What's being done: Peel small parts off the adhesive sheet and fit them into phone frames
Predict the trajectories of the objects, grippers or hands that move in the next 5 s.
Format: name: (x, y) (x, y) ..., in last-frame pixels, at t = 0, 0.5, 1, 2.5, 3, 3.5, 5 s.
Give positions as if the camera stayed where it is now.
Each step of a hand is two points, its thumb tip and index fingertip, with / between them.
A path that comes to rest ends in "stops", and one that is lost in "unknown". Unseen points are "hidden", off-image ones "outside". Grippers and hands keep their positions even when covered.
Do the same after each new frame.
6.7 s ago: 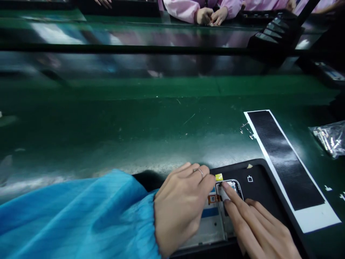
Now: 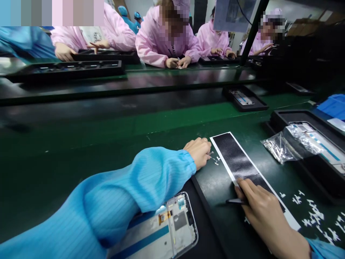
black tweezers: (237, 201) (236, 201) (239, 196) hidden hidden (227, 218) (264, 206)
left hand: (211, 156)/(209, 152) (212, 148)/(207, 148) (211, 153)/(211, 149) unknown
right hand: (250, 193)/(237, 195) (249, 193)/(238, 197) (244, 188)/(240, 198) unknown

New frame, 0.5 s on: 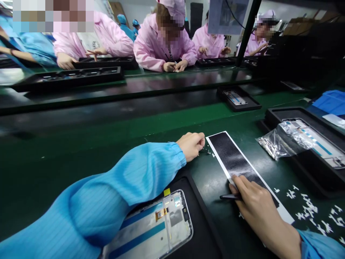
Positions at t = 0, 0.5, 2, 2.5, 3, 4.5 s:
black tweezers: (231, 197) (235, 192) hidden hidden (223, 214) (257, 200)

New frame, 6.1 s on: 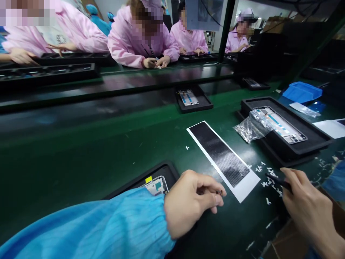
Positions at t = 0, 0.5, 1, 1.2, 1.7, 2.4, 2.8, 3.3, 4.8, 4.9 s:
black tweezers: (280, 183) (253, 218) (286, 196) (286, 179) (280, 171) (278, 172) (281, 172) (282, 176) (282, 180) (281, 180)
small dark flex strip part: (221, 193) (213, 192) hidden hidden hidden hidden hidden hidden (237, 181) (238, 181)
left hand: (222, 199)/(226, 201) (216, 194)/(220, 184) (227, 196)/(228, 213) (228, 197)/(234, 204) (222, 194)/(233, 196) (231, 197)/(237, 192) (224, 196)/(238, 192) (232, 194)/(239, 194) (234, 185)/(241, 186) (234, 185)/(241, 186)
right hand: (280, 186)/(274, 177) (225, 207)/(226, 223) (260, 192)/(254, 196) (264, 176)/(263, 186) (258, 169)/(259, 171) (258, 169)/(259, 173) (264, 169)/(263, 173) (261, 171)/(260, 174) (258, 177)/(259, 179) (256, 177)/(257, 178)

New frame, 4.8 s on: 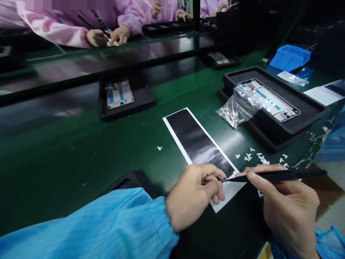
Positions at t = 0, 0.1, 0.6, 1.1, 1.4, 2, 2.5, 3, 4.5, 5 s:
black tweezers: (278, 176) (277, 176) (277, 175) (277, 174) (278, 176) (260, 194) outside (157, 237) hidden hidden
small dark flex strip part: (223, 180) (225, 180) (225, 181) (226, 180) (225, 181) (218, 184) outside (74, 237) stops
left hand: (220, 185)/(228, 186) (220, 185)/(229, 186) (222, 186)/(230, 189) (222, 186)/(230, 189) (225, 185)/(230, 190) (220, 169)/(220, 176) outside (59, 242)/outside (62, 234)/(76, 254) (59, 238)/(73, 257)
right hand: (247, 174)/(250, 176) (246, 174)/(247, 176) (247, 173)/(247, 177) (245, 172)/(246, 175) (246, 176)/(247, 179) (235, 194)/(230, 196) outside (160, 218)/(140, 203) unknown

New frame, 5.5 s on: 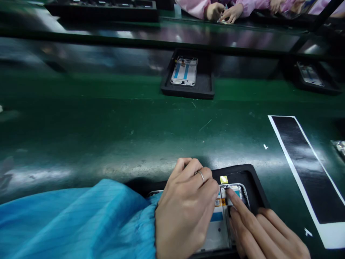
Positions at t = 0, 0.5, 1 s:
left hand: (214, 184)/(218, 204) (214, 186)/(215, 207) (218, 184)/(219, 196)
right hand: (244, 221)/(230, 218) (243, 223)/(227, 212) (245, 225)/(226, 209)

